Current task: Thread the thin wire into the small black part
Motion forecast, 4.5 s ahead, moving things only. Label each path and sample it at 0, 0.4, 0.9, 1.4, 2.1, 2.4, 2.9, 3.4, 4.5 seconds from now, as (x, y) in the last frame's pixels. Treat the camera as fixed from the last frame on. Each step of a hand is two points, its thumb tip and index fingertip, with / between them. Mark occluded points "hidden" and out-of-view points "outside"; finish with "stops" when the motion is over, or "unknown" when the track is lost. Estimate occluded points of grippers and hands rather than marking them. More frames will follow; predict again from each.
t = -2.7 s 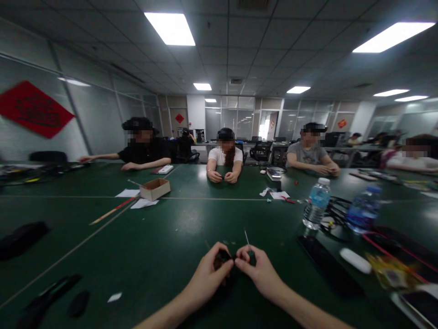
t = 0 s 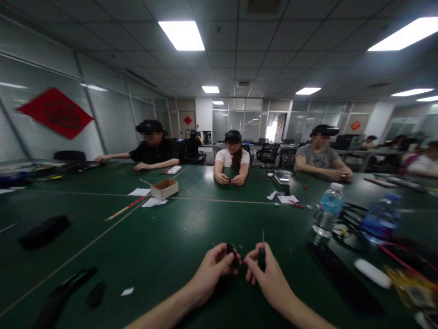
small screwdriver with dark green handle: (262, 255) (257, 258) (252, 267) (252, 271) (253, 274) (257, 259) (293, 221) (283, 236) (258, 253)
small black plastic part: (233, 255) (223, 245) (225, 250) (226, 250) (226, 250) (230, 255) (229, 254) (228, 256) (237, 260)
left hand: (235, 255)/(239, 253) (225, 248)/(229, 240) (225, 250)/(229, 239) (225, 249)/(231, 240) (226, 248)/(231, 245) (230, 252)/(235, 248) (231, 253)/(234, 253) (231, 254)/(233, 253) (238, 268)/(237, 256)
right hand: (250, 258)/(253, 256) (257, 267)/(252, 257) (253, 272)/(244, 261) (252, 274)/(244, 265) (250, 275)/(244, 274) (255, 261)/(250, 261) (283, 223)/(287, 225) (280, 243)/(282, 242) (245, 269)/(247, 259)

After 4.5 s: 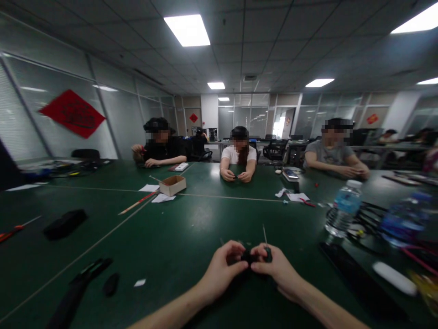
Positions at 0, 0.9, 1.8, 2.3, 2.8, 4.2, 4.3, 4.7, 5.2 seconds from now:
small screwdriver with dark green handle: (268, 251) (268, 253) (268, 254) (265, 257) (264, 256) (262, 266) stops
small black plastic part: (247, 258) (249, 257) (248, 260) (242, 254) (228, 239) (236, 246) stops
left hand: (248, 266)/(246, 253) (251, 267)/(251, 254) (249, 261)/(251, 258) (244, 253)/(242, 248) (231, 239)/(232, 234) (238, 250)/(242, 239) (238, 251)/(242, 239) (238, 251)/(243, 240) (239, 252)/(245, 241)
right hand: (255, 267)/(257, 257) (254, 266)/(264, 262) (254, 258)/(261, 263) (255, 263)/(259, 261) (269, 266)/(259, 254) (262, 268)/(256, 262) (262, 269)/(257, 265) stops

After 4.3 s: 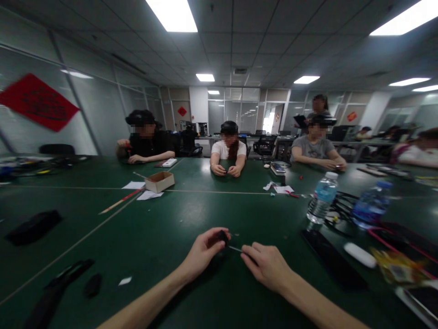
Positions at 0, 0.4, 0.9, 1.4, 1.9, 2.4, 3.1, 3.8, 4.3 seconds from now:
small screwdriver with dark green handle: (247, 254) (249, 254) (248, 255) (248, 255) (249, 255) (274, 220) (279, 230) (254, 244) (255, 245)
small black plastic part: (224, 238) (224, 238) (224, 239) (223, 241) (222, 238) (223, 240) (224, 242) (232, 249) (232, 249)
left hand: (225, 242)/(229, 231) (225, 242)/(229, 231) (226, 243)/(231, 233) (227, 245)/(233, 240) (224, 239)/(228, 235) (225, 239)/(228, 237) (226, 241)/(230, 240) (235, 256)/(238, 254) (234, 255)/(241, 254)
right hand: (247, 257)/(243, 254) (248, 255)/(245, 255) (248, 255)/(244, 256) (248, 255)/(246, 259) (246, 252)/(243, 260) (267, 221)/(268, 228) (277, 241)/(280, 236) (240, 257)/(252, 256) (240, 259)/(248, 256)

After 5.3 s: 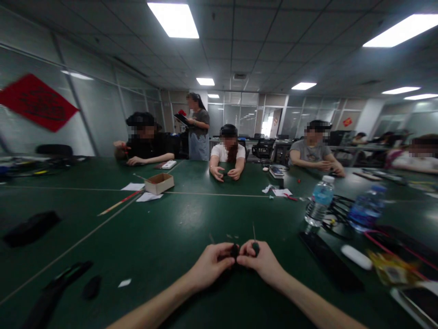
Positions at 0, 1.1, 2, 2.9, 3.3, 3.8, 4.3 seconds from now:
small black plastic part: (234, 252) (232, 253) (222, 243) (221, 242) (226, 242) stops
left hand: (237, 262)/(244, 253) (237, 259)/(241, 258) (224, 242)/(229, 237) (223, 248)/(229, 238) (227, 241)/(231, 235) (229, 243)/(232, 239) (228, 240)/(233, 235)
right hand: (240, 261)/(252, 259) (241, 249)/(247, 256) (252, 250)/(253, 248) (252, 254)/(252, 252) stops

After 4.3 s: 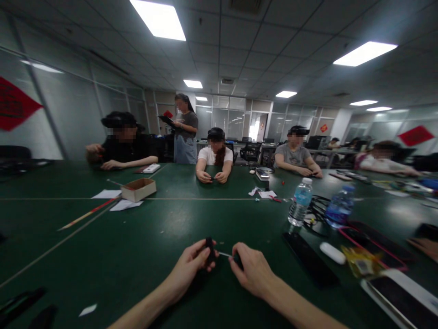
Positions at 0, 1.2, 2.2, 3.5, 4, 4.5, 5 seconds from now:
small screwdriver with dark green handle: (235, 259) (235, 258) (235, 258) (229, 262) (230, 270) stops
right hand: (234, 259)/(235, 259) (234, 259)/(235, 257) (234, 261)/(235, 259) (232, 267)/(225, 259) (230, 272)/(226, 270) (229, 266)/(231, 271) (228, 267)/(231, 273)

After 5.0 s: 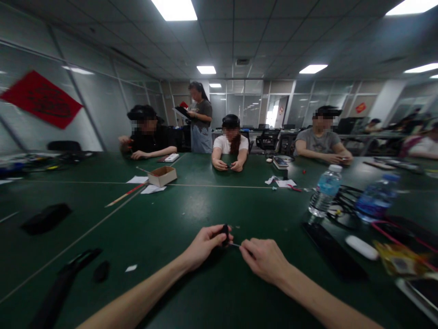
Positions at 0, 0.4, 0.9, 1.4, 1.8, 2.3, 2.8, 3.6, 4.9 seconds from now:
small screwdriver with dark green handle: (247, 250) (243, 244) (273, 216) (274, 219) (257, 226) (251, 238) (253, 237) (253, 236) (241, 266)
small black plastic part: (225, 235) (222, 228) (223, 231) (224, 233) (226, 233) (230, 240) (231, 238) (233, 238) (232, 249)
left hand: (227, 235)/(233, 230) (223, 226)/(228, 224) (225, 229)/(228, 228) (227, 232)/(229, 231) (233, 240)/(236, 235) (235, 246)/(241, 239) (236, 243)/(243, 238) (235, 245)/(243, 236) (235, 240)/(237, 245)
right hand: (245, 249)/(247, 254) (242, 241)/(242, 247) (268, 216)/(268, 221) (267, 225)/(273, 224) (248, 235)/(251, 234) (237, 251)/(247, 246) (239, 247)/(244, 243) (239, 245)/(244, 242) (242, 261)/(236, 262)

